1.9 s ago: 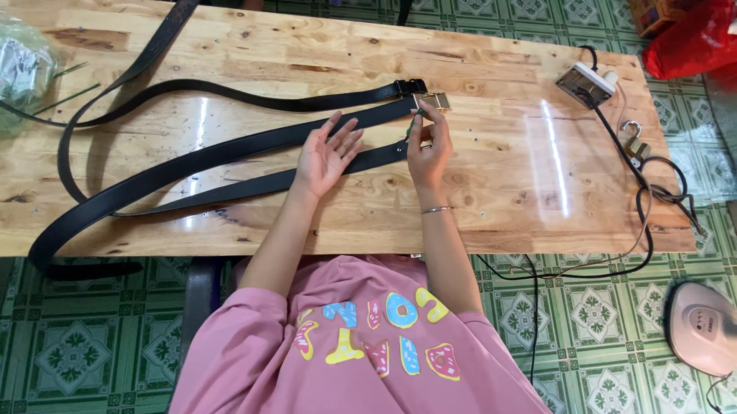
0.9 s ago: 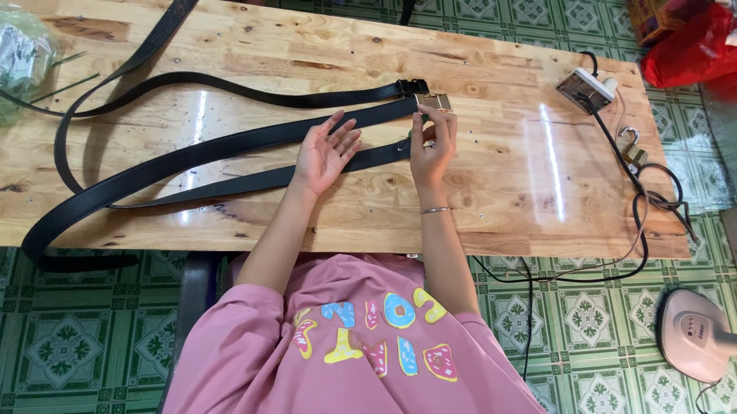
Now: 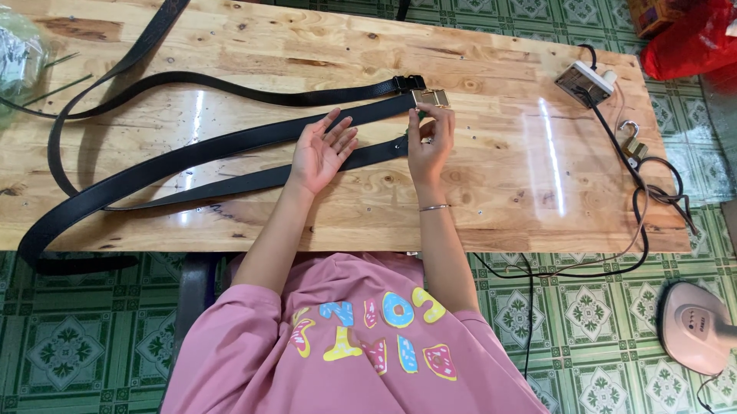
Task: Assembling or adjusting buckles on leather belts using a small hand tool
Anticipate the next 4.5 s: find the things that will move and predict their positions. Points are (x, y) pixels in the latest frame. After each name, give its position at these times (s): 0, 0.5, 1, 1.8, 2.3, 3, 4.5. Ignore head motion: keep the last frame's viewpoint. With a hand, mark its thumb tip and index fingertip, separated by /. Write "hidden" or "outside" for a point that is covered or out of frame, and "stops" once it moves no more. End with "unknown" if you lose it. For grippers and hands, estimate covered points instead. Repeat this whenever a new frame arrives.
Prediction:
left hand: (321, 123)/(338, 112) (322, 122)/(338, 111) (322, 123)/(339, 113) (315, 122)/(335, 113) (323, 124)/(338, 111) (392, 181)/(394, 158) (392, 175)/(400, 159)

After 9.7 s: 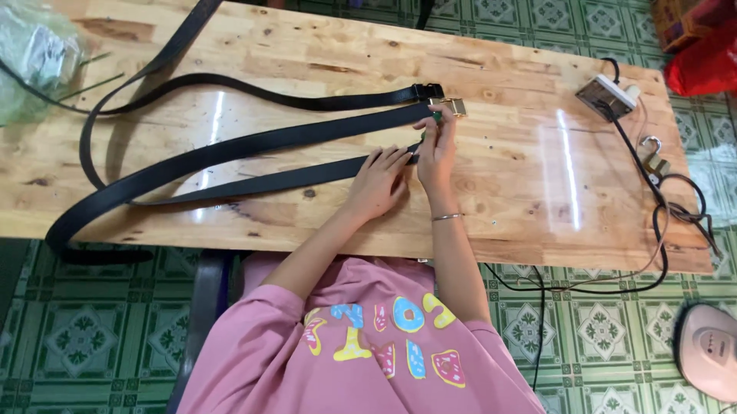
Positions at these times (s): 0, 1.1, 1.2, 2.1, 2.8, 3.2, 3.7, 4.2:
left hand: (405, 178)/(412, 155) (403, 180)/(413, 156) (403, 181)/(413, 157) (403, 182)/(413, 157) (403, 182)/(414, 157) (398, 178)/(399, 142) (399, 178)/(402, 146) (400, 178)/(403, 154)
right hand: (434, 121)/(433, 108) (436, 119)/(442, 107) (435, 120)/(441, 107) (449, 121)/(424, 133) (447, 123)/(427, 122) (443, 125)/(433, 116) (440, 132)/(434, 105) (434, 125)/(428, 108)

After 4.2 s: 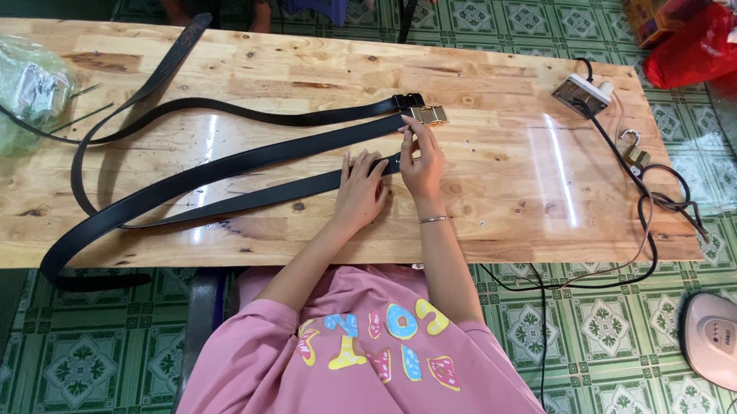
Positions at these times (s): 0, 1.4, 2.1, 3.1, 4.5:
small green screwdriver: (409, 139) (462, 148) (604, 112) (444, 173) (426, 143)
right hand: (411, 130)/(404, 115) (471, 137)/(469, 116) (599, 111)/(630, 111) (470, 158)/(439, 165) (431, 137)/(421, 134)

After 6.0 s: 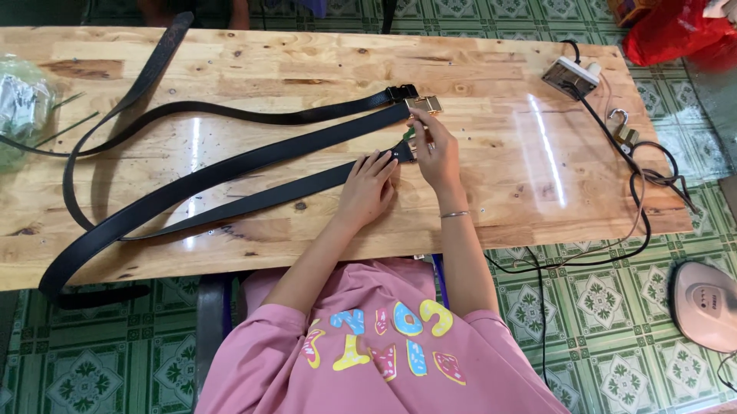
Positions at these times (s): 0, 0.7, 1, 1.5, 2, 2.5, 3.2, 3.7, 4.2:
small green screwdriver: (410, 135) (435, 141) (432, 142) (423, 145) stops
left hand: (389, 184)/(398, 162) (390, 185)/(397, 161) (390, 185)/(397, 162) (390, 184)/(397, 163) (389, 186)/(397, 163) (391, 185)/(397, 162) (390, 185)/(397, 161) (404, 303)/(414, 295) (371, 285)/(378, 283)
right hand: (417, 124)/(409, 110) (436, 139)/(442, 122) (433, 140)/(439, 122) (420, 145)/(433, 126) (421, 141)/(423, 126) (419, 136)/(425, 120) (416, 137)/(424, 123) (426, 138)/(435, 116) (421, 140)/(429, 120)

